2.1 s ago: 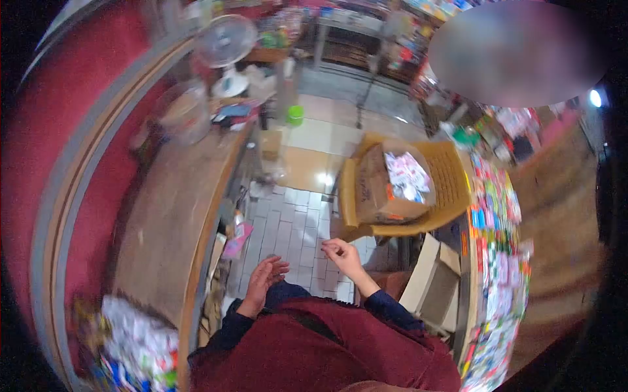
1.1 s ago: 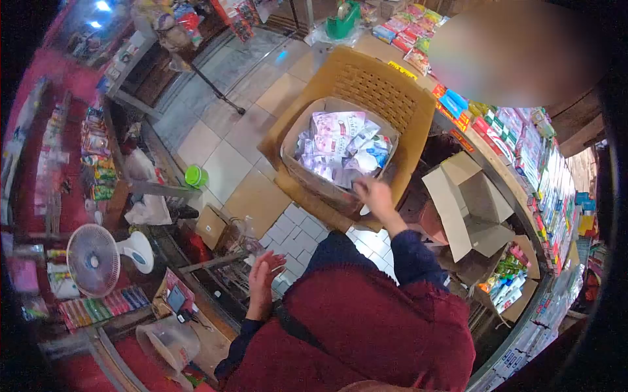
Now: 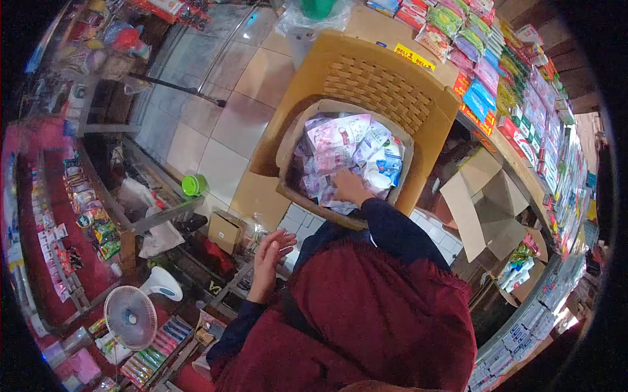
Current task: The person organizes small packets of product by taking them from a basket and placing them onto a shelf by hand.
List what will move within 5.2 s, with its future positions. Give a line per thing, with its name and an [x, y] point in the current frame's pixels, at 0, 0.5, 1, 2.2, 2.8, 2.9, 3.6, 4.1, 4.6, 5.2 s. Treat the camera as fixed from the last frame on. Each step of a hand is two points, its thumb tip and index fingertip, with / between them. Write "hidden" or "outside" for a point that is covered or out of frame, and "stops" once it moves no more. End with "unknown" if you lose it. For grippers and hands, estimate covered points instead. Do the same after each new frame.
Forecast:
lilac and white Yumeda pouch: [322, 186] [281, 213] [297, 247] outside outside outside outside outside outside outside
lilac and white Yumeda pouch: hidden [342, 198] [329, 199] outside outside outside outside outside outside outside
left hand: [275, 241]/[283, 231] [284, 233]/[282, 223] [282, 271]/[281, 263] outside outside outside outside outside outside outside
right hand: [335, 197]/[334, 183] [287, 210]/[285, 197] [312, 188]/[302, 179] outside outside outside outside outside outside outside

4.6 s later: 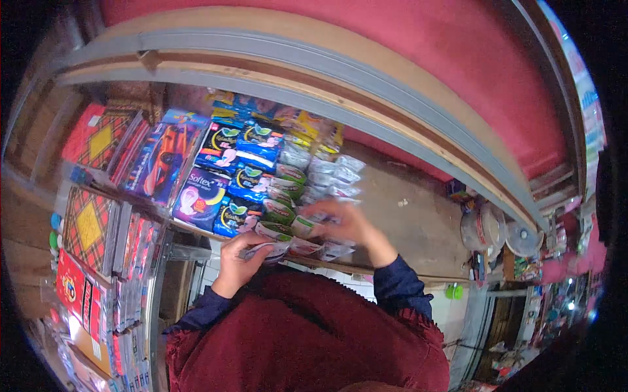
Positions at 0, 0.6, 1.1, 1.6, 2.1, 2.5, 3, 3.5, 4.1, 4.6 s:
lilac and white Yumeda pouch: [267, 251] [384, 153] [347, 149] [348, 157] hidden hidden hidden hidden hidden hidden
left hand: [269, 246]/[266, 241] [303, 266]/[302, 256] [296, 293]/[292, 287] [301, 278]/[299, 269] [317, 263]/[322, 256] [368, 305]/[371, 302] [417, 378]/[419, 377] [439, 386]/[438, 387] outside outside
right hand: [313, 231]/[307, 214] [399, 153]/[403, 148] [353, 151]/[355, 147] [366, 168]/[368, 159] [395, 257]/[400, 250] [393, 312]/[398, 306] outside/[404, 389] outside outside outside

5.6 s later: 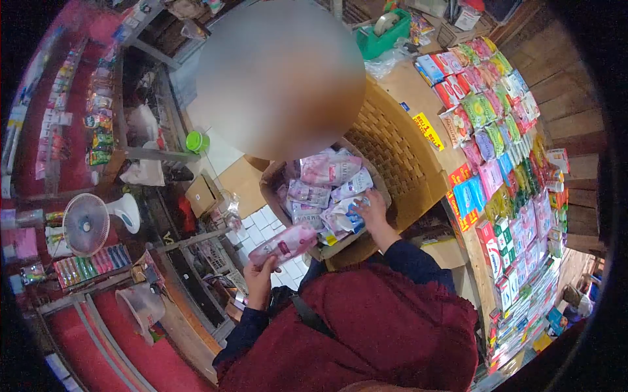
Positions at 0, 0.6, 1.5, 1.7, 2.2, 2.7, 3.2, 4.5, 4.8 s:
pink and white Yumeda pouch: [285, 245] [270, 284] outside outside outside outside outside outside outside
lilac and white Yumeda pouch: [353, 184] [345, 182] [241, 391] outside outside outside outside stops
left hand: [272, 257]/[271, 254] [281, 287]/[278, 286] outside outside outside outside outside outside outside
right hand: [367, 189]/[369, 190] [353, 177]/[353, 176] outside/[230, 391] outside outside outside outside outside outside

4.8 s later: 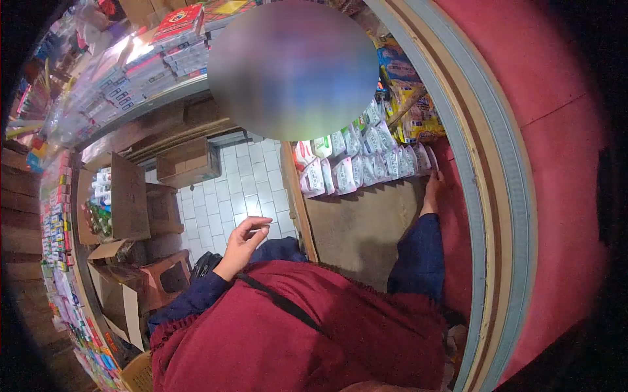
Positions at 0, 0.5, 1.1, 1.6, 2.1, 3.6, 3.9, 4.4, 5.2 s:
left hand: [265, 230]/[269, 222] [253, 224]/[257, 215] [292, 215]/[302, 211] [239, 261]/[245, 265] [179, 335]/[183, 338] outside outside outside outside
right hand: [432, 171]/[437, 169] [432, 165]/[438, 162] [389, 298]/[395, 295] [234, 339]/[241, 341] [169, 350]/[173, 352] outside outside [196, 388]/[191, 387] outside

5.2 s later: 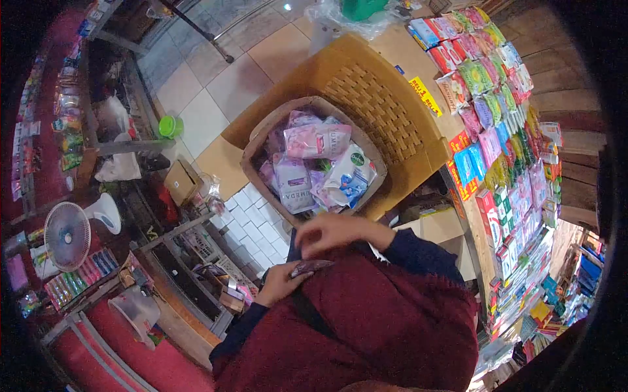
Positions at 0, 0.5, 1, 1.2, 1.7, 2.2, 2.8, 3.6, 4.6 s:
lilac and white Yumeda pouch: [310, 268] [291, 273] [293, 270] [296, 270] [308, 269] [311, 279] [295, 299] outside outside
pink and white Yumeda pouch: [317, 141] [312, 147] [317, 133] [317, 133] [317, 133] [322, 129] [338, 127] [254, 358] outside
left hand: [308, 277]/[305, 269] [297, 279]/[295, 270] [297, 276]/[298, 266] [298, 276]/[300, 267] [308, 274]/[310, 267] [311, 284]/[313, 275] [295, 303]/[296, 294] [254, 385]/[249, 387] outside
right hand: [308, 255]/[299, 247] [310, 145]/[310, 134] [320, 183]/[319, 183] [320, 181]/[320, 180] [315, 184]/[315, 183] [339, 153]/[338, 137] [353, 141]/[356, 136] [245, 385]/[242, 383] outside

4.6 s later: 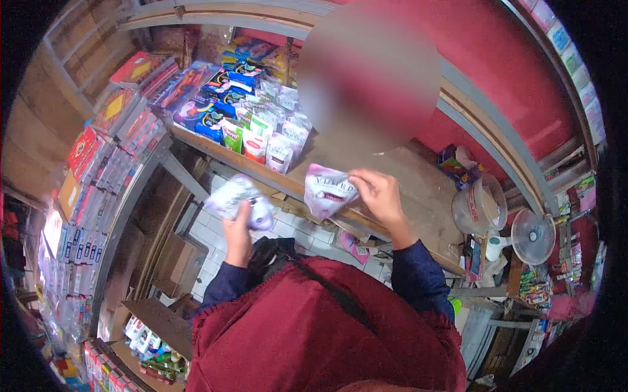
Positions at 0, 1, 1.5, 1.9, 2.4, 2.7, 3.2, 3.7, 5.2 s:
lilac and white Yumeda pouch: [239, 203] [227, 126] [232, 126] [269, 137] [305, 74] [299, 75] [295, 86] hidden hidden
pink and white Yumeda pouch: [329, 190] [312, 166] [313, 166] [312, 161] [312, 161] [312, 161] [312, 161] [312, 161] hidden
left hand: [244, 203]/[244, 196] [230, 125]/[233, 120] [235, 126]/[240, 124] [269, 149]/[276, 149] [225, 140]/[227, 131] [206, 161]/[206, 154] [182, 161]/[183, 154] [197, 144]/[202, 138] [413, 359]/[412, 362]
right hand: [354, 181]/[353, 177] [325, 155]/[328, 155] [323, 157]/[327, 157] [273, 129]/[278, 117] [317, 69]/[319, 69] [303, 67]/[311, 63] [292, 86]/[298, 83] [307, 80]/[312, 76] [358, 382]/[357, 377]

